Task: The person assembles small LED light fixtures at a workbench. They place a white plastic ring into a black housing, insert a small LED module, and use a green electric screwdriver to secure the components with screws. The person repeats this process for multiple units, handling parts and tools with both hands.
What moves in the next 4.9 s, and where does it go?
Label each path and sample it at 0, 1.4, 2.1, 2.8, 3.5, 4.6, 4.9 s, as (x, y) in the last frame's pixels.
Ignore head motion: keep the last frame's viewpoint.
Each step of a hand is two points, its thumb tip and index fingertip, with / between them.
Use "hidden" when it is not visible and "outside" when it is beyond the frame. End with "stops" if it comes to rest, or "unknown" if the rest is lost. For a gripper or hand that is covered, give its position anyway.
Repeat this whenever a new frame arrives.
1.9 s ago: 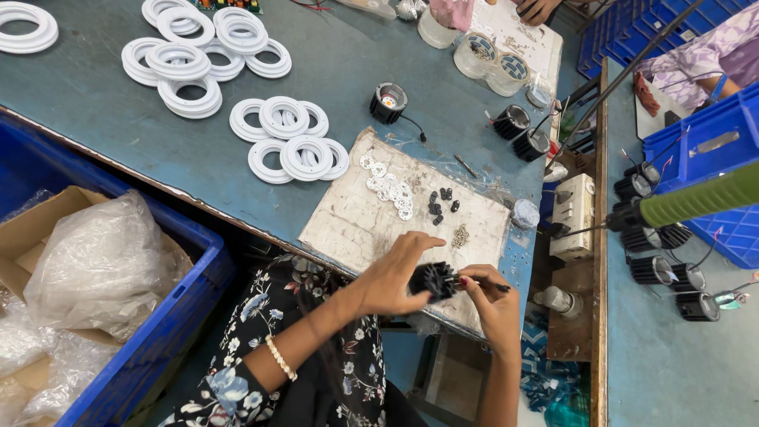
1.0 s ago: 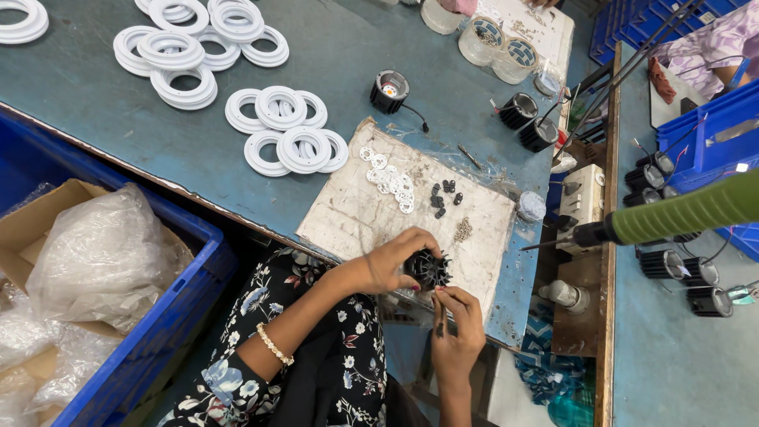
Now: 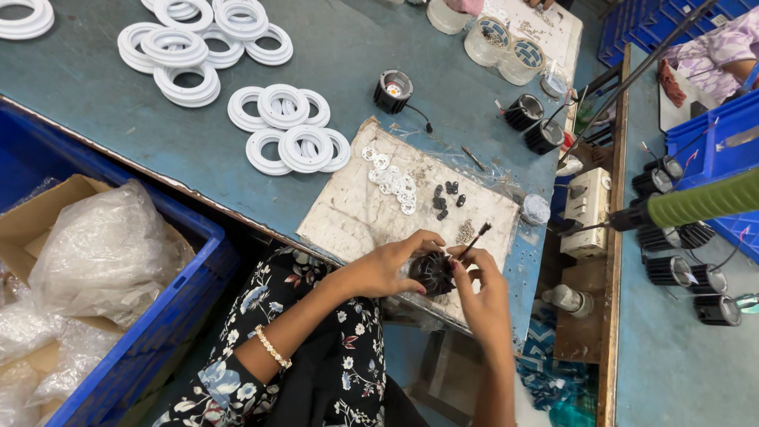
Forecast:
small black plastic clip: hidden hidden hidden hidden hidden (456, 236) (445, 265)
left hand: (423, 296)/(439, 242) (423, 291)/(442, 269) (422, 292)/(441, 272) (430, 293)/(437, 269) (434, 295)/(438, 271) (426, 304)/(438, 276) (427, 302)/(439, 260)
right hand: (453, 264)/(453, 256) (429, 298)/(435, 293) (441, 303)/(438, 312) (429, 295)/(423, 306) (430, 301)/(415, 306) (459, 243)/(464, 239) (447, 282)/(453, 274)

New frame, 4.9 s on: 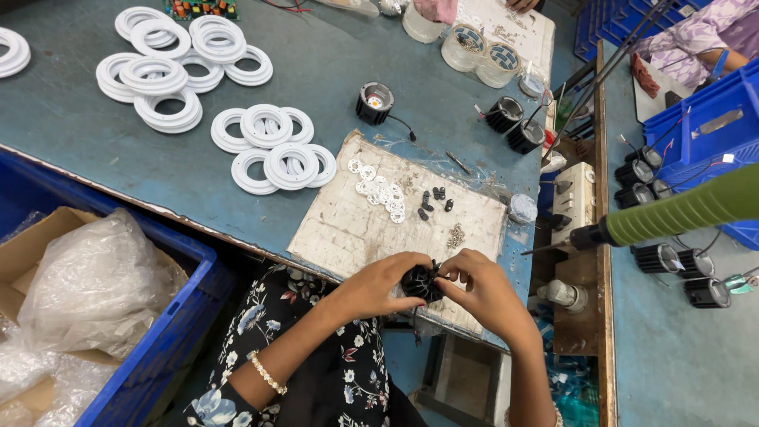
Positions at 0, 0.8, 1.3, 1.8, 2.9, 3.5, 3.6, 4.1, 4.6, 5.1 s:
green electric screwdriver: (676, 213) (676, 213) (676, 213) (676, 213) (693, 189) (731, 234) (748, 235) (734, 198) (696, 227) (625, 254)
left hand: (420, 306)/(429, 263) (421, 281)/(427, 267) (436, 262)/(435, 259) (437, 261)/(443, 257) (438, 270)/(439, 269) (437, 270)/(438, 268) (433, 271)/(436, 269) stops
right hand: (438, 285)/(444, 276) (433, 277)/(437, 278) (443, 300)/(433, 273) (468, 243)/(471, 236) (524, 236)/(521, 233) (541, 267)/(543, 264) (538, 269)/(544, 267) (744, 232)/(700, 176) outside/(673, 214) (684, 286)/(559, 237)

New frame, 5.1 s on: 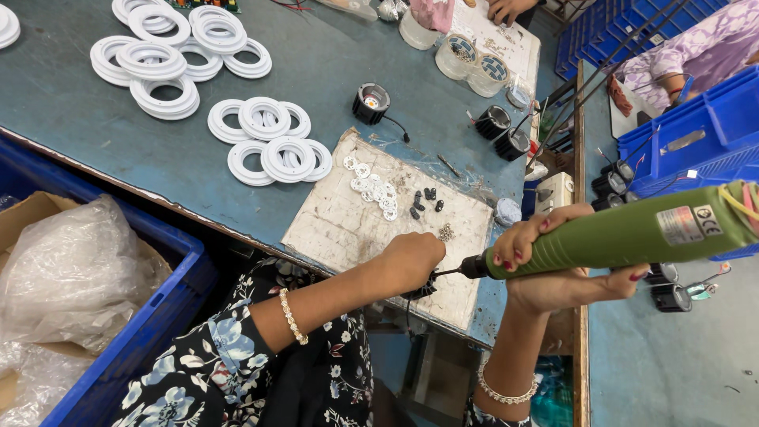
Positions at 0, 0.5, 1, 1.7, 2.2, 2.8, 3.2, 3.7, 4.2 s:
green electric screwdriver: (617, 237) (607, 257) (607, 257) (593, 245) (577, 245) (561, 235) (554, 230) (553, 220) (561, 218)
right hand: (661, 283)/(547, 236) (642, 308)/(543, 250) (645, 310)/(551, 253) (658, 289)/(554, 249) (650, 285)/(556, 242) (618, 282)/(535, 236) (599, 278)/(521, 225) (583, 265)/(513, 218) (601, 267)/(519, 224)

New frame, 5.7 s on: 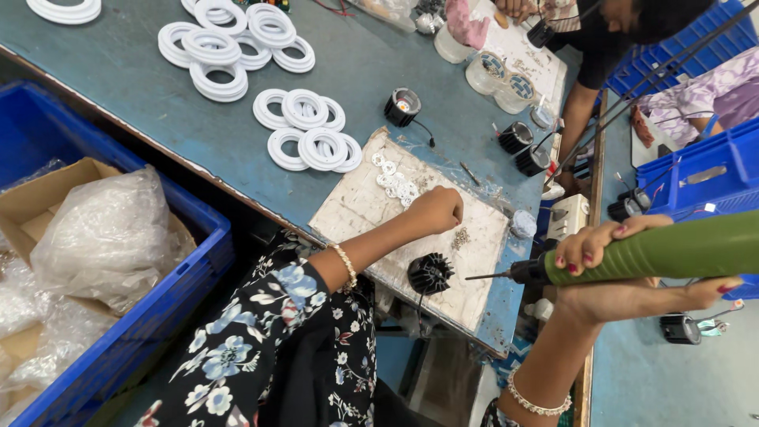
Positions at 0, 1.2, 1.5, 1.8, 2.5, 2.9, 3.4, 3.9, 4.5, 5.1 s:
green electric screwdriver: (646, 254) (649, 259) (658, 257) (667, 253) (679, 301) (673, 298) (671, 294) (645, 242) (617, 233) (597, 229)
left hand: (452, 222)/(456, 223) (455, 216)/(457, 218) (454, 216)/(456, 218) (460, 222)/(462, 220) (455, 297)/(455, 273) (448, 293)/(447, 271) (448, 295)/(446, 271) (426, 270)/(448, 252) (432, 301)/(448, 236) (437, 300)/(447, 234)
right hand: (726, 309)/(612, 251) (710, 307)/(601, 258) (702, 303)/(596, 256) (705, 300)/(596, 255) outside/(638, 299) outside/(633, 297) (758, 366)/(626, 288) (679, 288)/(586, 228) (643, 272)/(556, 227) (625, 271)/(543, 225)

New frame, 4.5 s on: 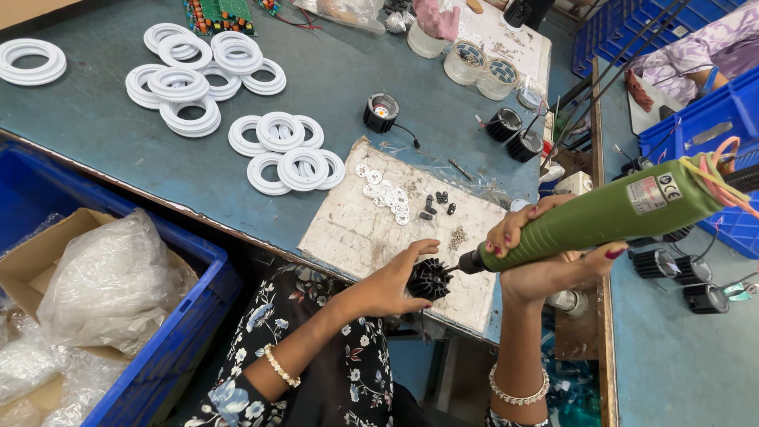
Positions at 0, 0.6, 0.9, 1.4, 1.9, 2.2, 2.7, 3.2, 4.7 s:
green electric screwdriver: (595, 219) (572, 214) (588, 211) (600, 221) (593, 213) (585, 214) (589, 214) (614, 232) (601, 224)
left hand: (428, 307)/(435, 240) (434, 305)/(435, 237) (434, 306)/(432, 245) (432, 306)/(431, 249) (433, 304)/(431, 250) stops
right hand: (624, 259)/(535, 220) (606, 260)/(523, 219) (617, 250)/(530, 219) (638, 267)/(546, 224) (629, 258)/(550, 223) (528, 207)/(532, 218) (528, 210)/(538, 217) (557, 219)/(566, 224) (537, 205)/(548, 212)

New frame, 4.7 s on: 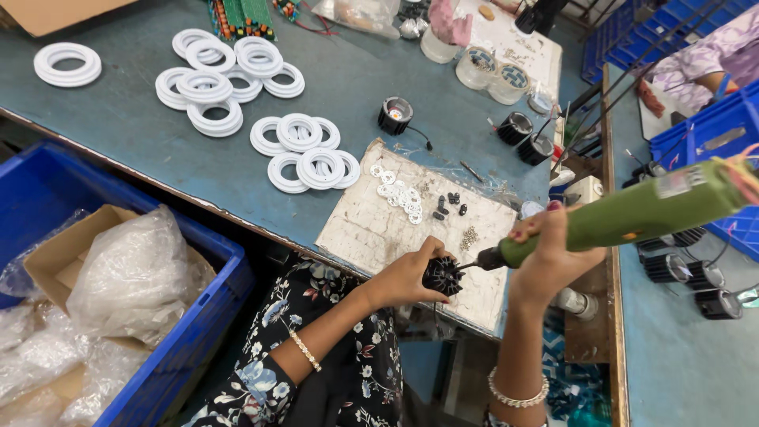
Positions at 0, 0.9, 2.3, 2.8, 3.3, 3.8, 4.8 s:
black finned LED housing with wire: (442, 276) (446, 278) (446, 282) (446, 282) (438, 283) (439, 258) (436, 85)
green electric screwdriver: (617, 218) outside stops
left hand: (447, 303)/(441, 253) (453, 306)/(455, 277) (449, 304)/(449, 262) (449, 307)/(445, 259) (442, 267)/(424, 250) (422, 228)/(425, 243) (444, 268)/(437, 267)
right hand: (552, 204)/(564, 211) (508, 301)/(536, 288) (466, 314)/(480, 277) (461, 306)/(475, 274) (424, 298)/(465, 264) (425, 275)/(460, 237) (411, 112)/(442, 94)

